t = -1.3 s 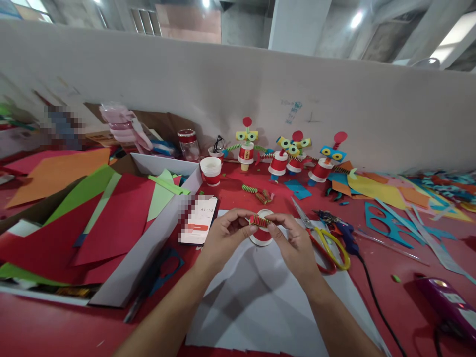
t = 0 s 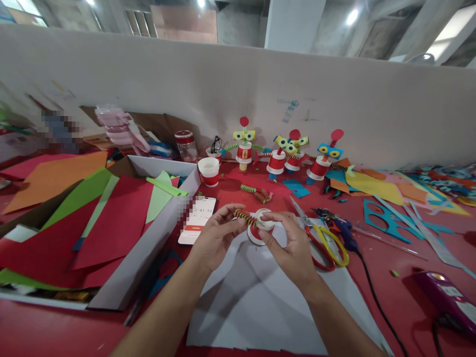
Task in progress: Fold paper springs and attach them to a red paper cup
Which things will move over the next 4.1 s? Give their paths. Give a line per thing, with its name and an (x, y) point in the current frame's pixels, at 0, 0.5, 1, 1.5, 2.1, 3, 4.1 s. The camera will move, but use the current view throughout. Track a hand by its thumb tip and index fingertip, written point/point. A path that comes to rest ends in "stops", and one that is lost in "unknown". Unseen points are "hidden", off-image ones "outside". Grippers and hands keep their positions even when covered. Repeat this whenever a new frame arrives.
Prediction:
red and green folded paper spring: (245, 217) (250, 223) (245, 222) (250, 220) (237, 211) (232, 210) (231, 214)
left hand: (246, 220)/(241, 207) (257, 230)/(252, 214) (254, 227)/(247, 217) (253, 227)/(251, 216) (244, 216)/(238, 203) (236, 213)/(229, 202) (240, 218)/(235, 208)
right hand: (262, 231)/(263, 218) (263, 229)/(263, 217) (266, 229)/(264, 216) (266, 229)/(262, 224) (268, 231)/(262, 229) (318, 271)/(309, 263) unknown

